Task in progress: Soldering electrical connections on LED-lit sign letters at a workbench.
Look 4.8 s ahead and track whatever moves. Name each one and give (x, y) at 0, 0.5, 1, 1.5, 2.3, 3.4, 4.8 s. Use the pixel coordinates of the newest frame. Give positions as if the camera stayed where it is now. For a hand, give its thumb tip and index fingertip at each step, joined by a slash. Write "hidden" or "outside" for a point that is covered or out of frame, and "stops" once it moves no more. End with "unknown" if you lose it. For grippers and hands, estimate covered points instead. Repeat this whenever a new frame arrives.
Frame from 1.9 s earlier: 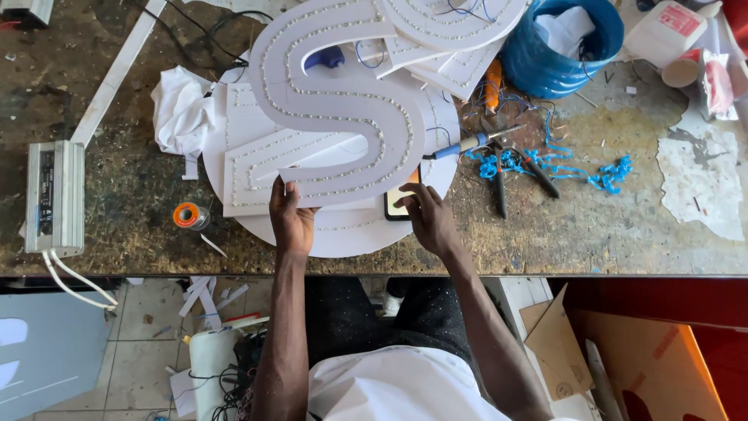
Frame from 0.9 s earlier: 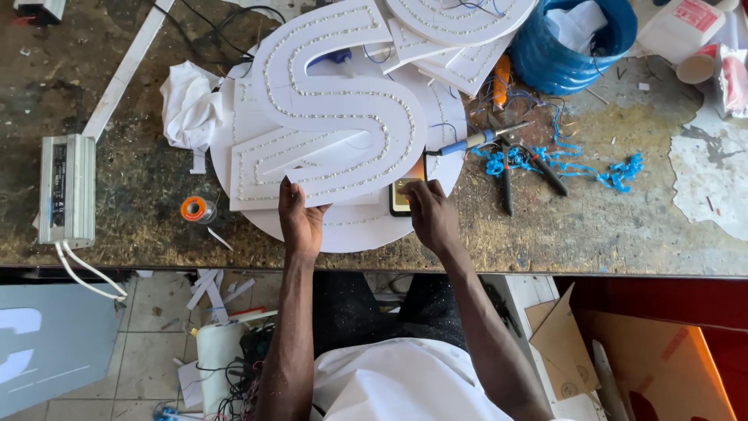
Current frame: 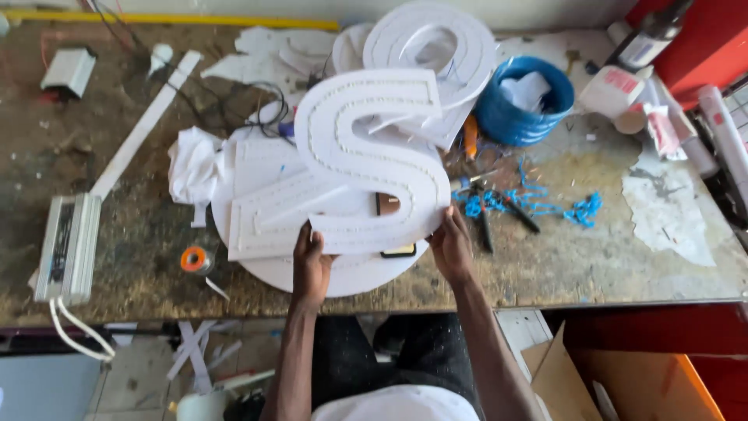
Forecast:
white S-shaped LED sign letter: (374, 161) (383, 176) (388, 193) (397, 195) (336, 169) (392, 164) (315, 223)
left hand: (316, 229)/(318, 209) (326, 230)/(342, 219) (338, 246)/(348, 235) (335, 240)/(350, 231) (355, 238)/(343, 219) (342, 228)/(340, 217) (262, 205)/(251, 196)
right hand: (451, 211)/(441, 200) (456, 217)/(444, 207) (465, 225)/(456, 214) (476, 216)/(460, 211) (413, 219)/(416, 201) (453, 210)/(445, 200) (388, 251)/(387, 233)

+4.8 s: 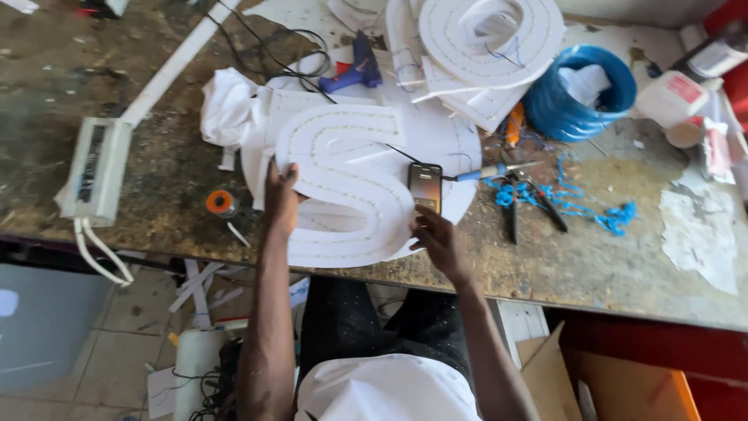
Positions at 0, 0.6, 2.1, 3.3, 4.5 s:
white S-shaped LED sign letter: (342, 187) (352, 201) (330, 206) (349, 214) (349, 214)
blue-handled soldering iron: (491, 172) (491, 172) (481, 164) (421, 171) (452, 179)
orange spool of solder wire: (221, 202) (221, 202) (221, 202) (220, 204) (293, 190)
left hand: (293, 160)/(281, 148) (308, 165)/(303, 154) (298, 158)/(292, 143) (227, 210)/(218, 191) (342, 148)/(346, 152)
right hand: (412, 227)/(413, 209) (456, 208)/(453, 200) (498, 138)/(485, 138) (449, 166)/(440, 168) (473, 174)/(465, 173)

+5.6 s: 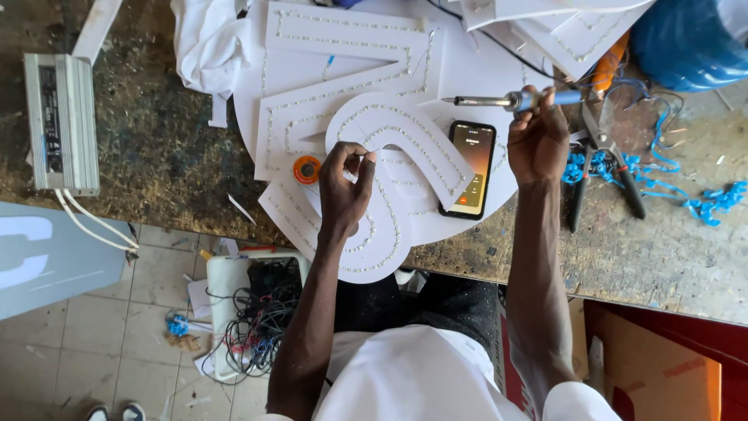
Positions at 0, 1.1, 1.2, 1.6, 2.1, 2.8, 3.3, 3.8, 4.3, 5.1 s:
blue-handled soldering iron: (520, 101) (492, 145) (489, 145) (488, 135) (505, 104) (505, 88) (501, 88) (492, 89) (443, 87) (446, 79)
left hand: (369, 154)/(367, 159) (291, 178)/(294, 178) (267, 182)/(268, 178) (337, 188)/(336, 184) (375, 141)/(378, 147) (376, 125)/(378, 120) (363, 122)/(365, 116) (350, 124)/(352, 116) (335, 125)/(339, 118) (341, 123)/(336, 110)
right hand: (550, 96)/(544, 91) (519, 136)/(510, 139) (513, 134)/(510, 141) (516, 127)/(507, 131) (537, 89)/(530, 94) (534, 68)/(530, 72) (530, 71)/(522, 77) (521, 72)/(515, 79) (466, 94)/(469, 90) (477, 73)/(472, 74)

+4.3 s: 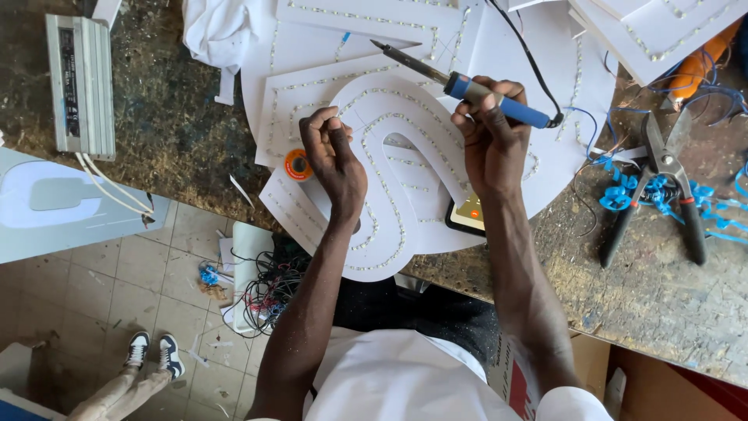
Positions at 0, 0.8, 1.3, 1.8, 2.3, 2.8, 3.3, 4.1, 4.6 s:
blue-handled soldering iron: (463, 88) (471, 77) (502, 114) (480, 123) (487, 121) (511, 124) (513, 129) (524, 132) (511, 125)
left hand: (332, 123)/(339, 115) (340, 121)/(337, 105) (339, 128)/(343, 112) (359, 131)/(371, 101) (345, 131)/(352, 92) (356, 127)/(361, 126) (363, 129)/(372, 101) (373, 134)/(369, 135) (352, 111)/(348, 125)
right hand: (488, 100)/(495, 93) (509, 73)/(504, 73) (537, 120)/(531, 117) (513, 128)/(509, 125) (521, 125)/(515, 120) (545, 126)/(539, 120) (547, 128)/(539, 124) (559, 129)/(547, 126) (552, 120)/(544, 124)

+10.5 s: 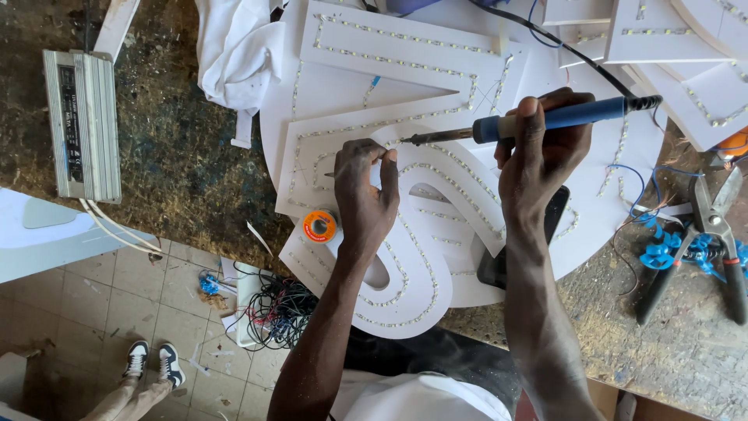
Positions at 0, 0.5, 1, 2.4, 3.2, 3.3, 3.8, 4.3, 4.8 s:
blue-handled soldering iron: (492, 129) (491, 130) (491, 131) (491, 129) (491, 127) (492, 128) (495, 127) (570, 87) (426, 64)
left hand: (393, 151)/(388, 159) (391, 150)/(388, 158) (391, 150)/(388, 158) (392, 149)/(389, 155) (395, 147)/(390, 152) (395, 148)/(390, 153) (394, 145)/(391, 151) (361, 155)/(367, 155) (358, 156)/(361, 155)
right hand: (533, 94)/(537, 106) (529, 98)/(535, 107) (529, 98)/(536, 108) (530, 96)/(535, 106) (532, 95)/(536, 107) (533, 96)/(537, 109) (539, 94)/(543, 105) (636, 65)/(623, 100) (457, 49)/(457, 66)

